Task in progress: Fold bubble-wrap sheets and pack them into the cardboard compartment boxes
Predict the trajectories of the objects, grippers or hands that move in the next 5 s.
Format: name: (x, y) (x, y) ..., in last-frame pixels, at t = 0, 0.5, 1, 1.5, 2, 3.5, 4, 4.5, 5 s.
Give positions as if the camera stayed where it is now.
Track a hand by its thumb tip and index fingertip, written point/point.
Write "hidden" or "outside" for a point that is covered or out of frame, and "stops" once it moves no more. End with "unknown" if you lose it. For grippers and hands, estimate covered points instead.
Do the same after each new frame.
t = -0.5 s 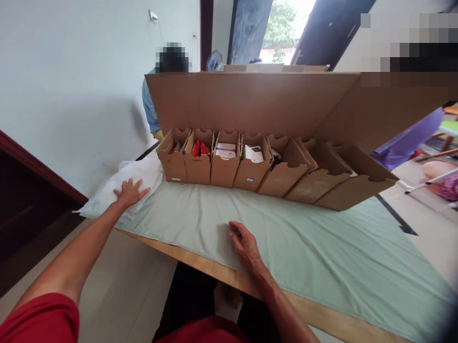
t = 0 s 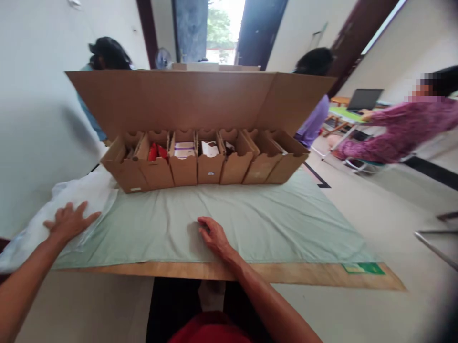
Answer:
cardboard compartment box with white carton: (288, 157) (288, 157) (291, 160) (312, 178) (359, 233) (270, 184) (269, 180) stops
left hand: (100, 208)/(89, 203) (203, 235)/(205, 222) (212, 251)/(218, 239) (213, 252)/(220, 236) (299, 217)/(288, 190) (258, 194)/(248, 180) (238, 229)/(236, 215) (236, 284)/(232, 253) (88, 238)/(85, 226)
right hand: (201, 230)/(197, 221) (207, 235)/(197, 228) (299, 169)/(300, 158) (332, 192)/(329, 190) (411, 292)/(447, 274) (298, 190)/(295, 181) (277, 224)/(279, 215) (218, 232)/(217, 218) (222, 245)/(219, 231)

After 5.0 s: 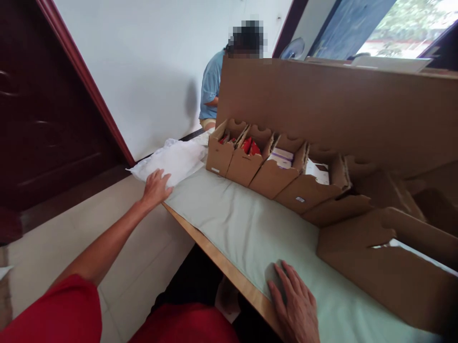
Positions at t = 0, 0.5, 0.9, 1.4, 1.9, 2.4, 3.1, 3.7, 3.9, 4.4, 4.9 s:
clear bubble-wrap sheet: hidden hidden hidden hidden hidden hidden (177, 162) (221, 201) (246, 238) (250, 252) (253, 244)
left hand: (172, 189)/(174, 179) (163, 171)/(166, 171) (158, 167)/(160, 168) (146, 183)/(150, 174) (145, 164)/(150, 161) (167, 182)/(171, 174) (164, 168)/(168, 168) (201, 226)/(210, 230) (202, 263)/(213, 274) (199, 247)/(214, 258) (198, 220)/(210, 220)
right hand: (272, 283)/(274, 266) (273, 284)/(274, 266) (273, 283)/(273, 266) (273, 283)/(275, 267) (273, 283)/(276, 267) (273, 283)/(276, 267) (273, 283)/(275, 267) (257, 252)/(235, 238) (284, 237)/(249, 225) (284, 248)/(285, 237) (291, 276)/(291, 268)

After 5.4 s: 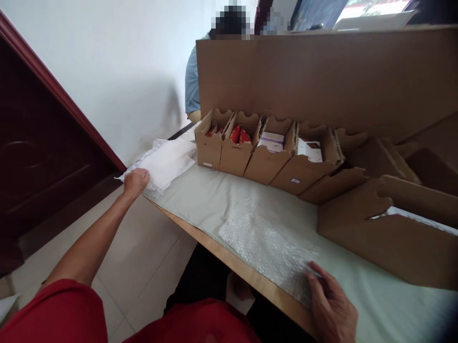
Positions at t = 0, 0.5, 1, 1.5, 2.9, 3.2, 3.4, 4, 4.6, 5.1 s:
clear bubble-wrap sheet: (163, 164) (171, 171) (233, 221) (241, 250) (170, 172) (163, 177) stops
whitish bubble-wrap sheet: hidden hidden hidden (168, 165) hidden (156, 207) (215, 226) (266, 313) (276, 280) (274, 245)
left hand: (147, 174)/(149, 172) (178, 194)/(183, 193) (231, 273)/(240, 278) (178, 205)/(181, 199) unknown
right hand: (309, 273)/(309, 264) (326, 272)/(323, 262) (268, 244)/(247, 240) (246, 234)/(244, 222) (169, 153)/(176, 150) (181, 238)/(182, 218) (230, 238)/(228, 231) (289, 307)/(266, 285) (310, 291)/(301, 281) (306, 256)/(310, 242)

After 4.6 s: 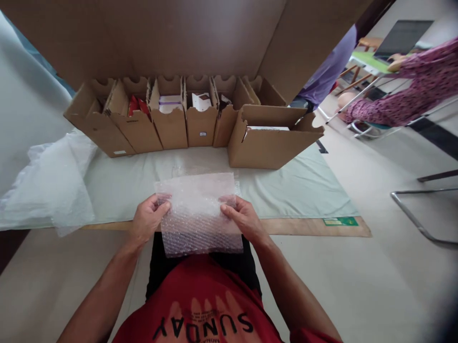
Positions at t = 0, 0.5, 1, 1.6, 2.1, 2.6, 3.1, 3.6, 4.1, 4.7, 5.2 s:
clear bubble-wrap sheet: (204, 169) (204, 169) (204, 169) (204, 169) (204, 169) (204, 169) (207, 195) (206, 194) (208, 193) (211, 191) (205, 190)
whitish bubble-wrap sheet: (199, 213) (205, 190) (203, 190) (205, 189) (203, 190) (203, 190) (203, 190) (203, 190) (206, 191) (207, 190) (203, 189)
left hand: (171, 202)/(170, 196) (183, 179)/(181, 172) (184, 177)/(180, 167) (183, 198)/(188, 194) (203, 218)/(207, 208) (205, 219)/(209, 205) (196, 209)/(206, 204) (197, 209)/(203, 212) (183, 197)/(183, 196) (185, 187)/(182, 191) (183, 189)/(178, 182)
right hand: (222, 205)/(220, 203) (227, 184)/(228, 174) (226, 186)/(228, 174) (229, 188)/(232, 175) (233, 206)/(234, 192) (235, 205)/(234, 194) (241, 201)/(241, 193) (227, 211)/(219, 207) (231, 198)/(234, 201) (236, 194)/(242, 179) (217, 200)/(213, 191)

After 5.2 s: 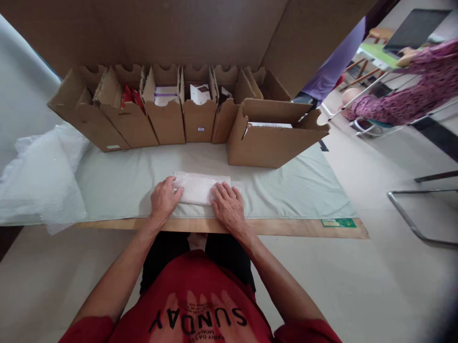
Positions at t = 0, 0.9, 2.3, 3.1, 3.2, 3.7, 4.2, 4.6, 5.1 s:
clear bubble-wrap sheet: (201, 190) (199, 188) (190, 202) (189, 198) (190, 198) (188, 197) (177, 206) (175, 212) (172, 220)
whitish bubble-wrap sheet: (200, 188) (198, 186) (191, 200) (190, 197) (191, 197) (188, 197) (174, 208) (172, 215) (170, 222)
left hand: (179, 188)/(174, 180) (178, 183)/(171, 173) (169, 230)/(182, 217) (179, 211)/(180, 209) (179, 211)/(180, 206) (179, 207)/(176, 197) (175, 221)/(179, 207) (177, 230)/(179, 212) (177, 230)/(174, 209)
right hand: (213, 199)/(210, 190) (214, 200)/(210, 189) (197, 230)/(188, 224) (198, 205)/(202, 199) (200, 210)/(204, 200) (195, 220)/(188, 213) (185, 216)/(183, 218) (177, 231)/(176, 229) (179, 222)/(178, 224)

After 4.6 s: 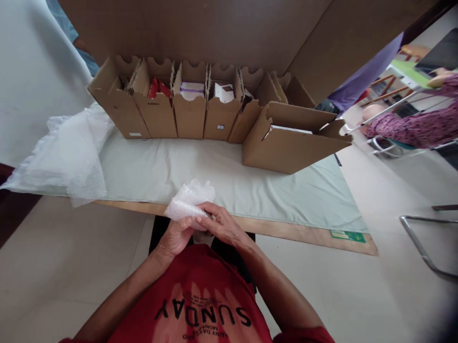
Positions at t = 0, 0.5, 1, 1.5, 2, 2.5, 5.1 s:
clear bubble-wrap sheet: (190, 202) (186, 210) (192, 215) (193, 216) (199, 217) (212, 196) hidden
whitish bubble-wrap sheet: (188, 204) (184, 211) (189, 215) (191, 216) (197, 217) (210, 196) hidden
left hand: (192, 217)/(194, 203) (192, 217)/(189, 199) (193, 220)/(197, 202) (196, 222)/(198, 204) (197, 224)/(203, 207) (218, 202)/(216, 196) (224, 206)/(227, 205)
right hand: (195, 217)/(192, 217) (196, 210)/(193, 212) (217, 204)/(212, 203) (209, 204)/(212, 207) (216, 207)/(209, 214) (218, 204)/(216, 192) (315, 133)/(319, 126)

